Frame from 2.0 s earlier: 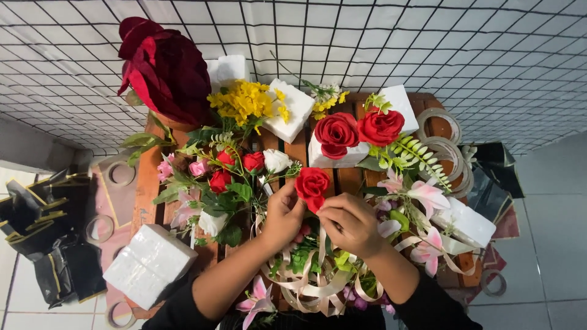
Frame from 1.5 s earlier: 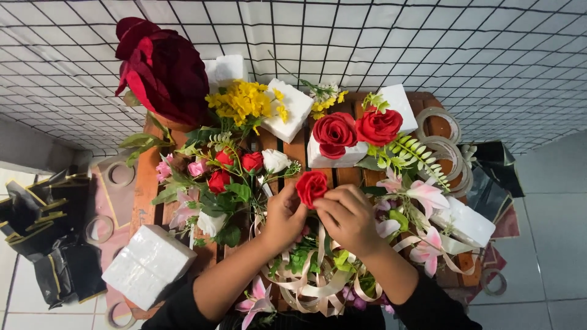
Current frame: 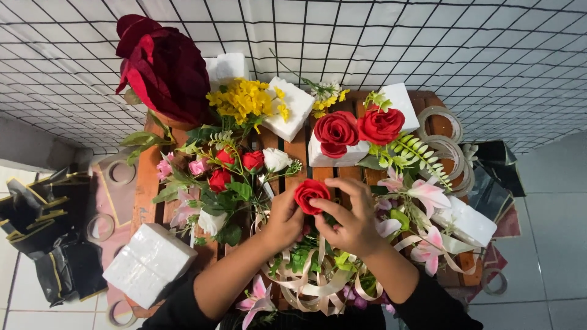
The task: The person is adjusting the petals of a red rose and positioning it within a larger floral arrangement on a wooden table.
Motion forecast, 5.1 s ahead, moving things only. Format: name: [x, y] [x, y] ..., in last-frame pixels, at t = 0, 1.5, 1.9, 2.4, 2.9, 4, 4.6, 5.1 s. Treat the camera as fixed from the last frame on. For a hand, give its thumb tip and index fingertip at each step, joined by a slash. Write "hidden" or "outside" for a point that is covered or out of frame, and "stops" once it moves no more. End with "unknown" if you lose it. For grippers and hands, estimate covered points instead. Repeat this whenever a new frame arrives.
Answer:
right hand: [320, 206]/[311, 200] [322, 200]/[322, 206] [313, 219]/[321, 202] [321, 206]/[321, 212] [316, 211]/[313, 203] [313, 204]/[308, 199] [323, 220]/[321, 207] [321, 210]/[308, 210]

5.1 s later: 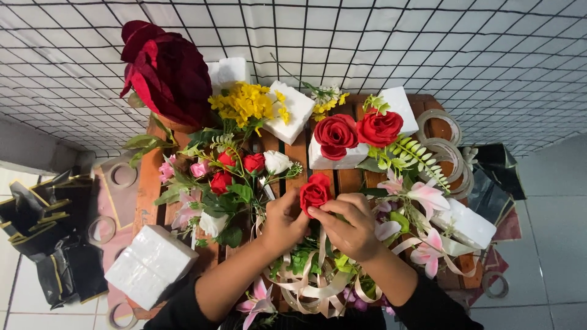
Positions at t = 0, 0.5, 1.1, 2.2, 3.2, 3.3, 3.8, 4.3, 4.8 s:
left hand: [315, 201]/[314, 198] [320, 206]/[317, 202] [318, 203]/[317, 200] [323, 205]/[317, 203] [320, 202]/[319, 202] [321, 205]/[320, 207] [321, 204]/[317, 210] [309, 196]/[314, 193] [323, 205]/[324, 197]
right hand: [321, 211]/[309, 211] [314, 219]/[317, 207] [322, 217]/[307, 219] [319, 219]/[304, 223] [317, 230]/[321, 218] [315, 226]/[318, 212] [319, 212]/[319, 214] [323, 214]/[314, 217] [335, 218]/[325, 212]

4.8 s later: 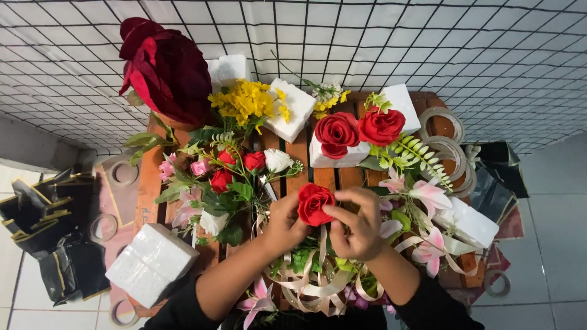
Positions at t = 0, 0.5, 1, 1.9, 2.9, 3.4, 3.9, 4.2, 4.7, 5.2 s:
left hand: [323, 203]/[324, 195] [315, 200]/[321, 187] [320, 208]/[328, 201] [316, 207]/[323, 203] [305, 193]/[313, 184] [305, 187]/[307, 195] [300, 187]/[302, 184] [300, 191]/[311, 197] [296, 189]/[310, 186] [302, 192]/[309, 183]
right hand: [335, 216]/[325, 210] [337, 210]/[331, 210] [330, 205]/[328, 191] [327, 204]/[320, 188] [315, 198]/[314, 182] [322, 183]/[325, 202] [330, 188]/[316, 190] [330, 190]/[319, 210] [334, 205]/[318, 205] [318, 204]/[315, 216]

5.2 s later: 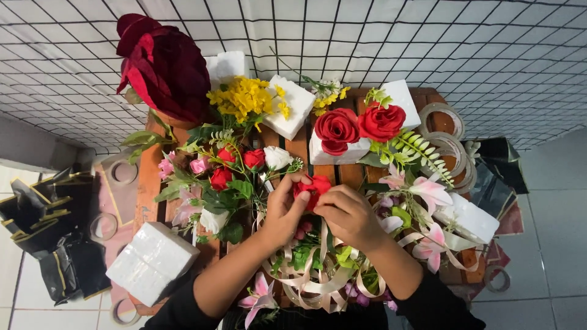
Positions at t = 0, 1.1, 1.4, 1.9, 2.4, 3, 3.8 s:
red artificial rose: [313, 191] [312, 187] [314, 189] [323, 199] [322, 196] [323, 197] [319, 193]
left hand: [302, 189]/[310, 181] [316, 194]/[308, 175] [319, 198]/[312, 177] [326, 211]/[326, 187] [320, 206]/[321, 189] [321, 210]/[326, 186] [315, 201]/[311, 177]
right hand: [319, 201]/[316, 213] [316, 199]/[335, 191] [327, 189]/[326, 185] [310, 198]/[322, 183] [324, 185]/[326, 188] [313, 199]/[323, 186] [323, 189]/[322, 180]

